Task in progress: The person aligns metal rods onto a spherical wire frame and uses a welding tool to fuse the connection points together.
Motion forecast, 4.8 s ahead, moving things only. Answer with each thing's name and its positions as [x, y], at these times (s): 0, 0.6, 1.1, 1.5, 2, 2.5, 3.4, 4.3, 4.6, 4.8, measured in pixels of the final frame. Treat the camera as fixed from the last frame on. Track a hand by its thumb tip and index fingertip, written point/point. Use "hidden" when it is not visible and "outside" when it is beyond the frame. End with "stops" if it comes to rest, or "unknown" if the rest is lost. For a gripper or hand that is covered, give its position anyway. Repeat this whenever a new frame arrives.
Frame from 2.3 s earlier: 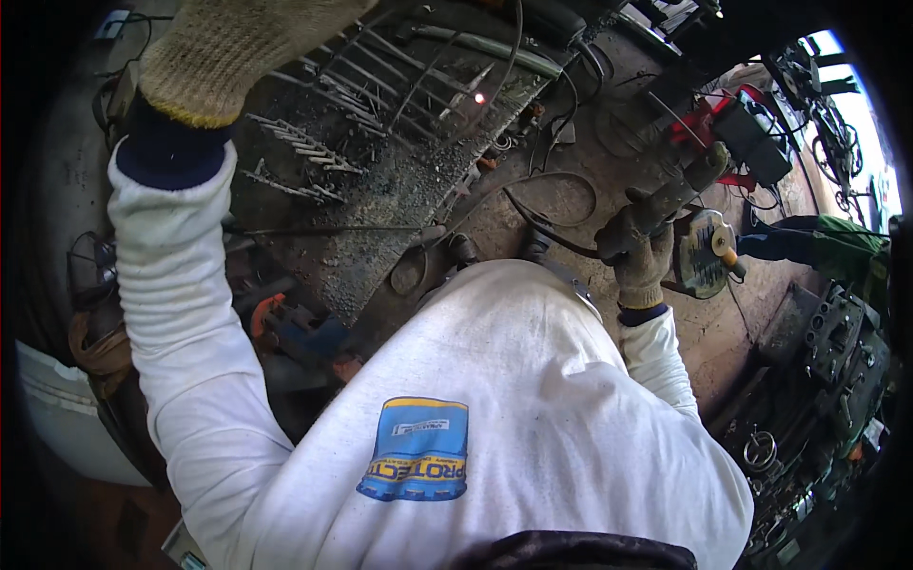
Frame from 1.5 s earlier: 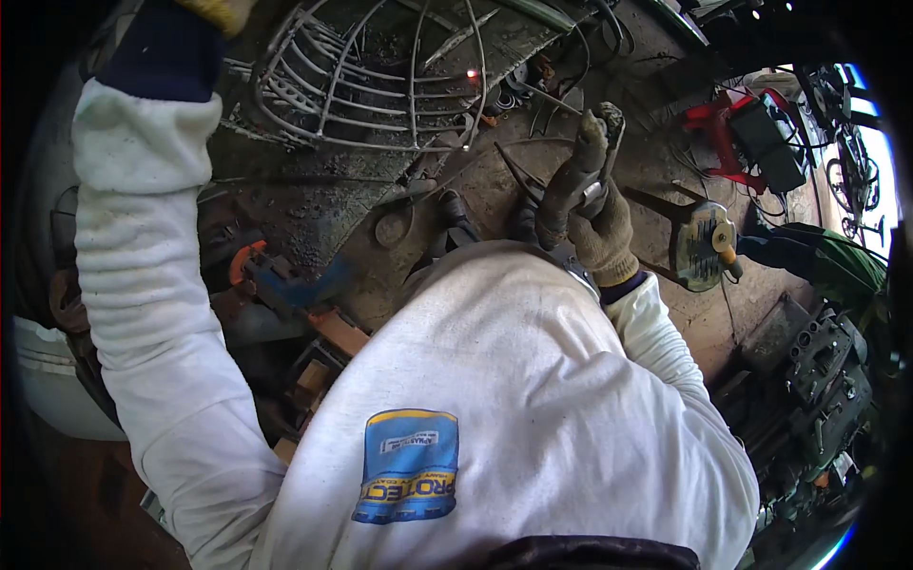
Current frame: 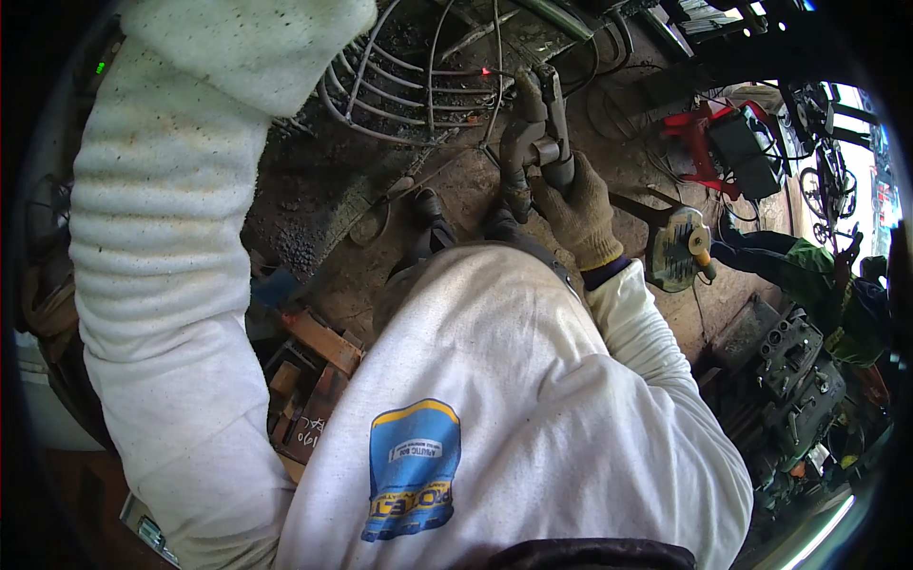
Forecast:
welding electrode holder: [542, 131] [567, 130] [552, 131] [546, 133] [537, 131] [570, 126] hidden [561, 135] [591, 143] [622, 152]
right hand: [534, 183]/[547, 165] [556, 174]/[555, 158] [536, 180]/[553, 164] [539, 184]/[548, 161] [533, 183]/[542, 164] [550, 173]/[553, 151] [534, 185]/[536, 173] [539, 188]/[549, 167] [558, 184]/[564, 162] [575, 187]/[580, 166]

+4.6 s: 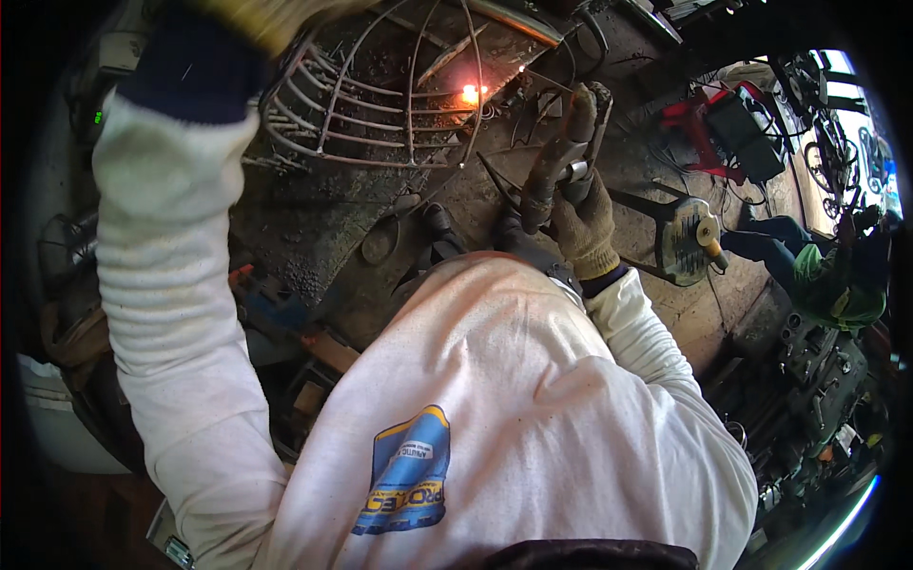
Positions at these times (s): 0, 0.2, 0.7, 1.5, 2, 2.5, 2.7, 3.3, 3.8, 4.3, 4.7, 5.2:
domed wire frame: [374, 94] [374, 94] [400, 43] [362, 52] [325, 38] [314, 53] [307, 59] [271, 72] [254, 30] [245, 55] [257, 93] [291, 108]
welding electrode holder: [575, 150] [603, 155] [654, 137] [760, 85] hidden hidden outside [739, 2] stops
left hand: outside outside [255, 66]/[236, 28] [189, 119]/[178, 100] [176, 149]/[157, 141] [174, 199]/[160, 177] [167, 206]/[165, 192] [147, 222]/[138, 198] [142, 145]/[136, 147] [151, 159]/[143, 146] [190, 172]/[175, 160] [225, 176]/[220, 156]
right hand: [551, 192]/[557, 170] [568, 194]/[572, 172] [613, 166]/[623, 140] [725, 105]/[723, 86] outside/[783, 15] outside outside [431, 101]/[409, 46] [414, 17]/outside [363, 7]/outside [346, 23]/[299, 1] [372, 27]/[344, 3]

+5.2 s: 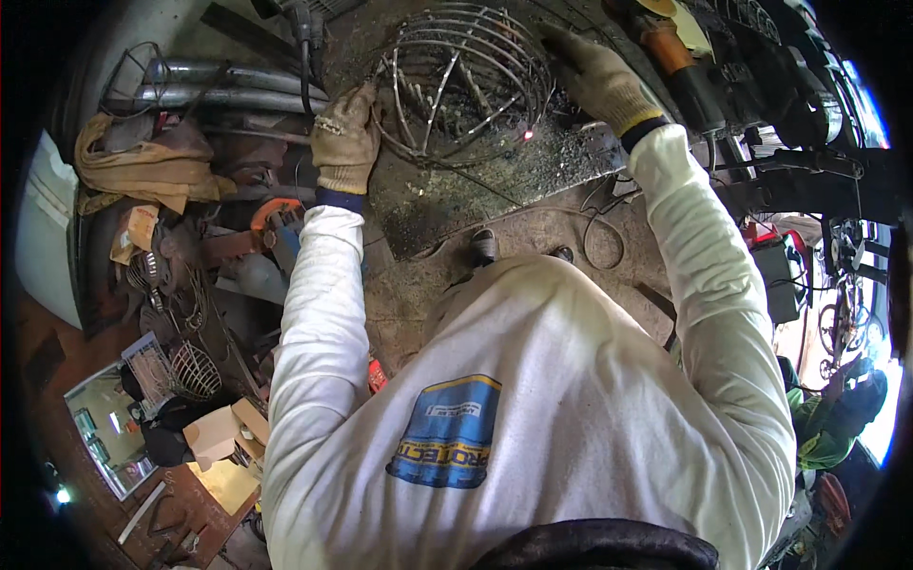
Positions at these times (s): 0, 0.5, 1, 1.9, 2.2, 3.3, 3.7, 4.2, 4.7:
domed wire frame: [459, 85] [468, 86] [468, 86] [468, 86] [498, 89] [412, 5] [417, 37] [451, 42] [460, 65]
left hand: [363, 106]/[370, 87] [337, 170]/[332, 157] [384, 173]/[378, 163] [397, 36]/[397, 21] outside outside outside outside outside
right hand: [556, 62]/[544, 29] [656, 168]/[668, 143] [611, 205]/[618, 182] [553, 208]/[556, 180] [550, 229]/[556, 204] [541, 146]/[593, 100] [458, 82]/outside [492, 100]/outside [505, 55]/[530, 22]

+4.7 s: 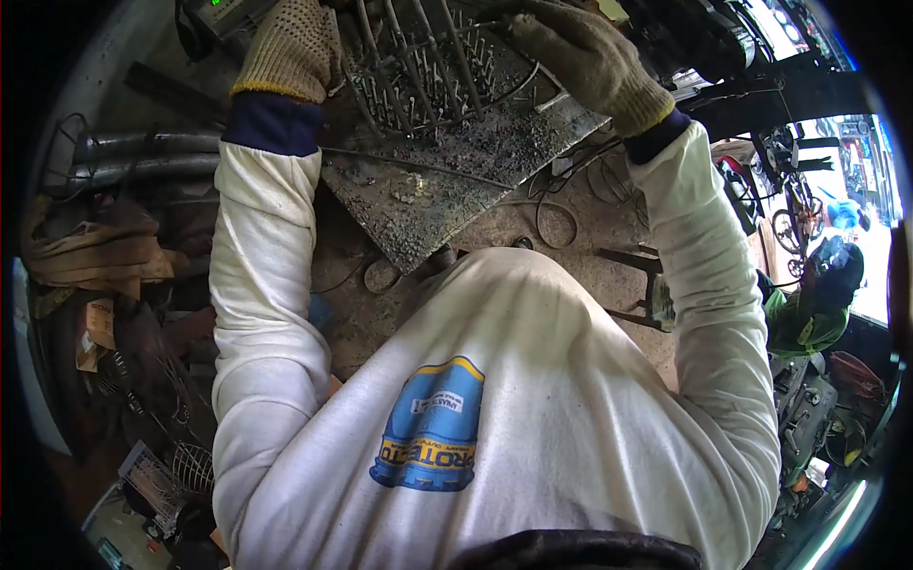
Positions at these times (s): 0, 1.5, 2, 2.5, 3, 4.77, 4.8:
domed wire frame: [435, 60] [424, 49] [423, 47] [417, 51] [424, 69] outside outside
left hand: outside outside [330, 35]/[344, 38] [326, 42]/[336, 42] [356, 44]/[368, 52] [369, 19]/[387, 16] [368, 18]/[387, 15]
right hand: [510, 35]/[506, 10] [489, 68]/[489, 26] [471, 130]/[483, 39] [466, 132]/[491, 39] [464, 152]/[461, 78] [569, 45]/[548, 21] [573, 44]/[548, 20]

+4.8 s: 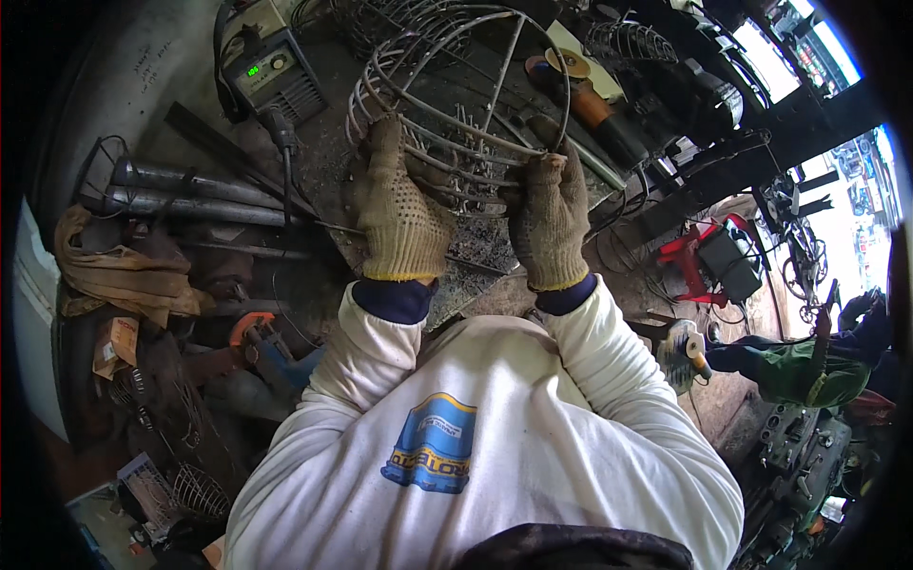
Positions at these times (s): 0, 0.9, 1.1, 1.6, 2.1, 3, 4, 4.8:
domed wire frame: [459, 100] [442, 128] [439, 127] [432, 131] [432, 118] [426, 128] [439, 138] [454, 150]
left hand: [385, 128]/[403, 119] [382, 119]/[393, 115] [354, 129]/[375, 115] [344, 143]/[366, 122] [397, 146]/[368, 115] [363, 134]/[379, 118] [337, 102]/[353, 93] [407, 100]/[396, 87]
right hand: [552, 151]/[537, 122] [552, 147]/[516, 159] [538, 158]/[501, 154] [527, 160]/[508, 161] [542, 167]/[504, 161] [522, 171]/[479, 161] [531, 171]/[504, 170] [505, 210]/[494, 216]

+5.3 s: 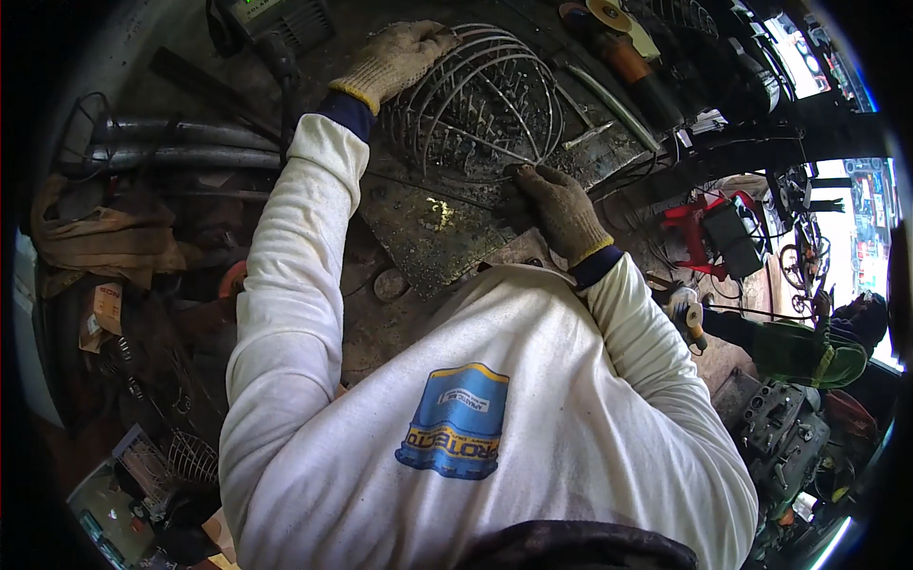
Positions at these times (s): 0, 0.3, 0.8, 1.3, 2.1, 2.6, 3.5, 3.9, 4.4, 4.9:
domed wire frame: [475, 97] [474, 100] [488, 76] [454, 40] [456, 30] [458, 34] [454, 48] [460, 43] [467, 37] [485, 28]
left hand: [452, 37]/[442, 30] [458, 40]/[442, 29] [420, 27]/[424, 17] [365, 39]/[378, 23] [356, 33]/[365, 20] [368, 36]/[372, 23] [373, 29]/[384, 16] [397, 28]/[405, 22] [419, 52]/[391, 39] [424, 71]/[425, 69]
right hand: [526, 164]/[509, 175] [521, 171]/[508, 183] [567, 113]/[563, 111] [561, 72]/[501, 76] [573, 57]/[519, 61] [578, 67]/[516, 77] [550, 94]/[542, 80] [574, 85]/[550, 80] [560, 98]/[549, 83] [509, 179]/[579, 83]

